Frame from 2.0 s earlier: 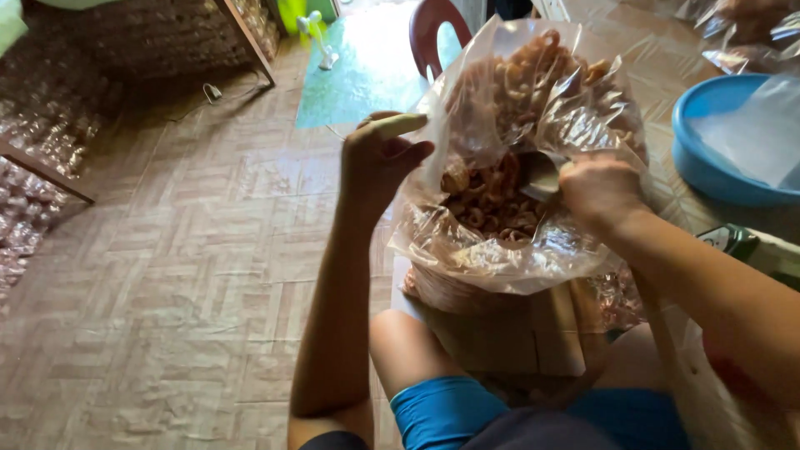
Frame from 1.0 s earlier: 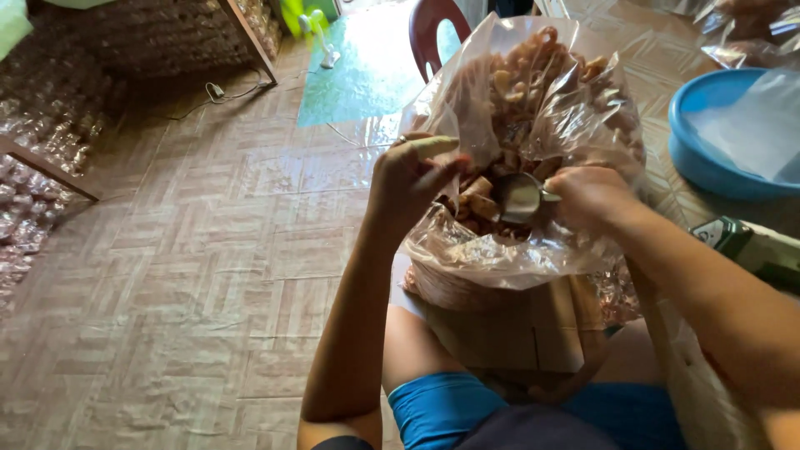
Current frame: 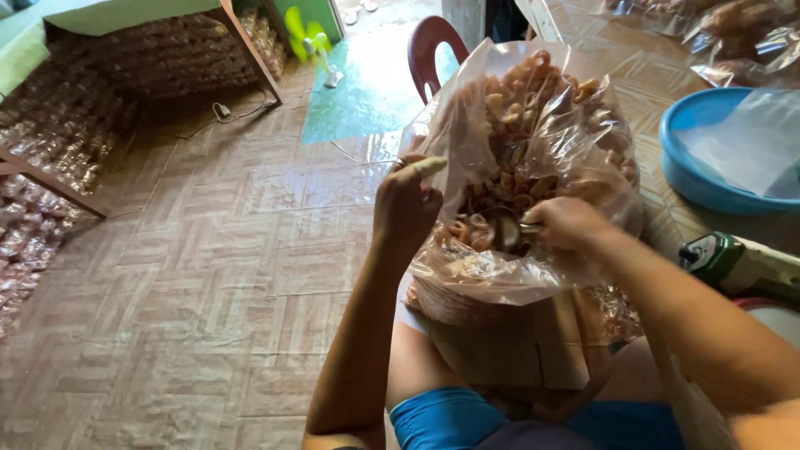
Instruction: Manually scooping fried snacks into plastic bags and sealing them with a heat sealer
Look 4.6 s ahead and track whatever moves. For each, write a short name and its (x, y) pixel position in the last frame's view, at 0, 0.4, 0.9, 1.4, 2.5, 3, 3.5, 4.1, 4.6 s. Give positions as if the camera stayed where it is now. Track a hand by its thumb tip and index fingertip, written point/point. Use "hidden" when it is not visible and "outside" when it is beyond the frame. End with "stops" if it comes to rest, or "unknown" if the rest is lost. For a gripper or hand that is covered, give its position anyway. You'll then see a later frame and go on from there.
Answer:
metal scoop: (502, 233) (486, 233) (520, 198) (559, 186) (547, 196) (555, 198) (563, 192) (512, 219) (512, 219)
small clear plastic bag: (452, 162) (451, 159) (447, 159) (490, 205) (488, 217) (487, 213) (478, 204) (478, 204) (492, 190)
left hand: (433, 191)/(446, 164) (434, 187)/(447, 152) (416, 184)/(425, 145) (471, 189)/(491, 166) (483, 204)/(488, 203) (490, 195)/(486, 182) (467, 197)/(467, 171) (469, 197)/(472, 168) (480, 162)/(494, 143)
right hand: (541, 242)/(527, 233) (518, 243)/(509, 238) (551, 224)/(549, 202) (612, 215)/(594, 185) (595, 206)/(581, 193) (619, 214)/(599, 193) (627, 221)/(608, 194) (484, 200)/(494, 163) (525, 188)/(526, 167)

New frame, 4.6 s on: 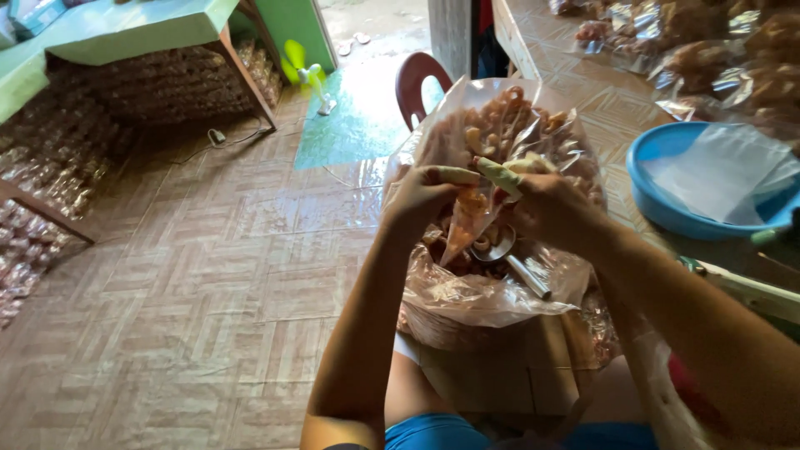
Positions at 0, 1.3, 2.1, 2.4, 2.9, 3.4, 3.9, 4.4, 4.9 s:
small clear plastic bag: (468, 219) (783, 315) (745, 276) outside outside outside outside (718, 300) (789, 371)
left hand: (456, 193)/(468, 175) (767, 333)/(790, 278) (716, 312)/(712, 270) outside outside outside (757, 269)/(752, 254) (644, 253)/(628, 226) (726, 278)/(739, 263)
right hand: (497, 218)/(497, 198) outside outside outside outside outside outside (716, 235)/(711, 223) outside/(790, 272)

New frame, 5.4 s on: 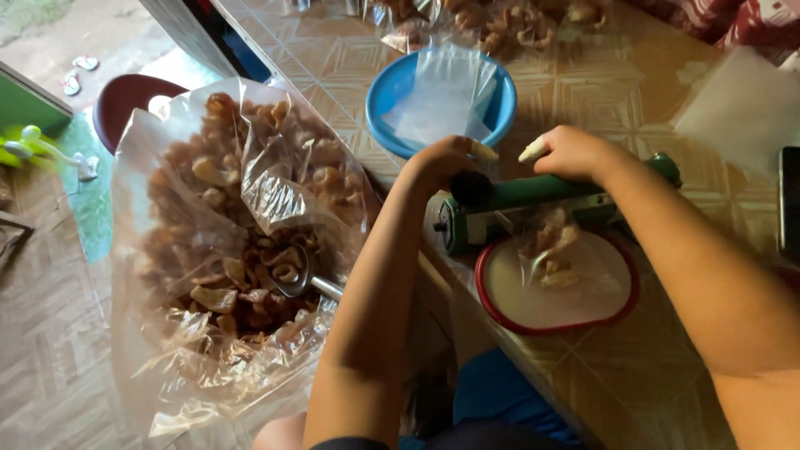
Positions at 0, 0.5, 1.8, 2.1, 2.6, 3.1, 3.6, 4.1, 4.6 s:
metal scoop: (291, 271) (291, 271) (291, 271) (291, 271) (291, 271) (291, 271) (293, 274) (273, 252) (298, 290)
small clear plastic bag: (550, 247) (544, 242) (533, 266) (701, 327) hidden hidden hidden hidden hidden
small clear plastic bag: hidden hidden hidden (447, 84) (442, 114) (428, 114) (105, 305) (108, 346) (112, 343)
green heat sealer: (556, 206) (555, 193) (529, 197) stops
left hand: (491, 181)/(485, 169) (503, 126)/(479, 149) (552, 105)/(516, 126) (468, 91)/(463, 104) (467, 161)/(465, 163) (408, 124)/(395, 104) (82, 328)/(22, 323) (90, 355)/(77, 336) (103, 361)/(80, 320)
right hand: (534, 171)/(522, 154) (522, 146)/(531, 139) (548, 283)/(541, 248) (755, 297)/(712, 330) outside (546, 126)/(539, 91) (329, 297)/(337, 280) (314, 249)/(308, 249) (312, 283)/(310, 283)

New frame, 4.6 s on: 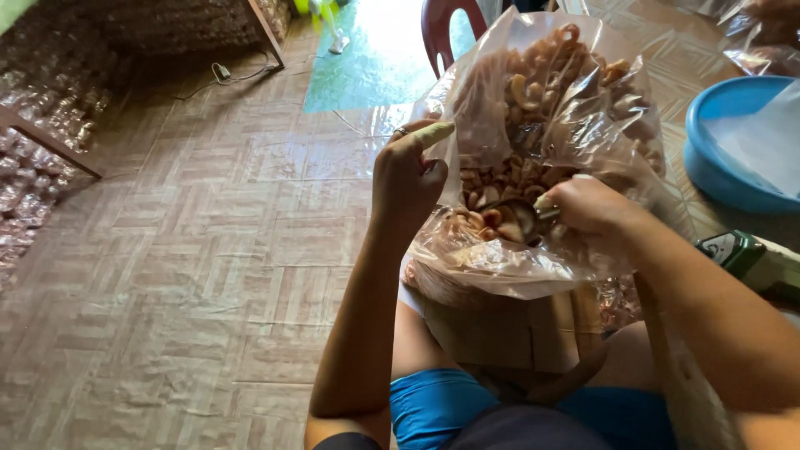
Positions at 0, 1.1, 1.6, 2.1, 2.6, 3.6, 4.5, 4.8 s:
metal scoop: (515, 220) (590, 165) (565, 183) (574, 193) (585, 199) (508, 212) stops
small clear plastic bag: (452, 156) (504, 191) (515, 202) (524, 205) (495, 189) (782, 270) outside outside
left hand: (437, 164)/(451, 126) (507, 181)/(516, 171) (505, 197)/(520, 186) (522, 209)/(528, 194) (476, 168)/(480, 153) (786, 233)/outside outside outside
right hand: (533, 222)/(530, 220) (654, 199)/(640, 165) (656, 194)/(642, 191) (650, 207)/(645, 201) (654, 231)/(635, 218) outside outside outside

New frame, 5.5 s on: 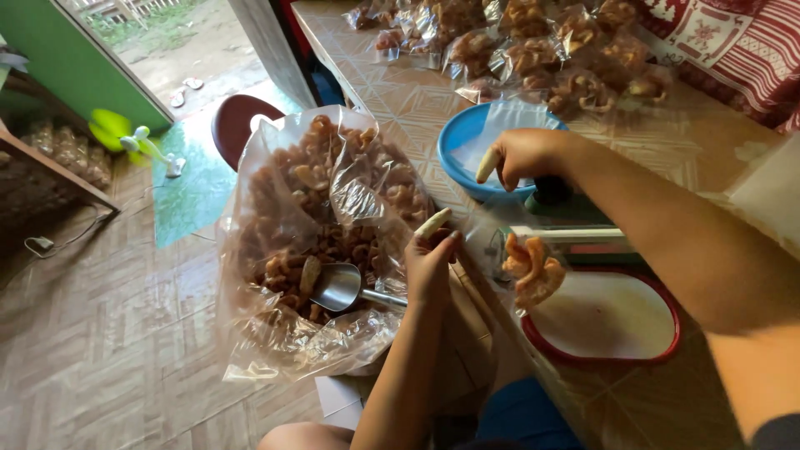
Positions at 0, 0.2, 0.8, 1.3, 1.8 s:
small clear plastic bag: (525, 260) (545, 264) (595, 294) (585, 282) (586, 284)
green heat sealer: (581, 231) (581, 231) (581, 231) (581, 231) (578, 210)
left hand: (460, 234)/(449, 215) (495, 229)/(490, 216) (541, 225)/(551, 218) (561, 176)/(547, 189) (564, 175)/(546, 193)
right hand: (507, 192)/(501, 190) (534, 199)/(529, 200) (589, 220)/(573, 204) (580, 195)/(588, 190) (646, 255)/(657, 244)

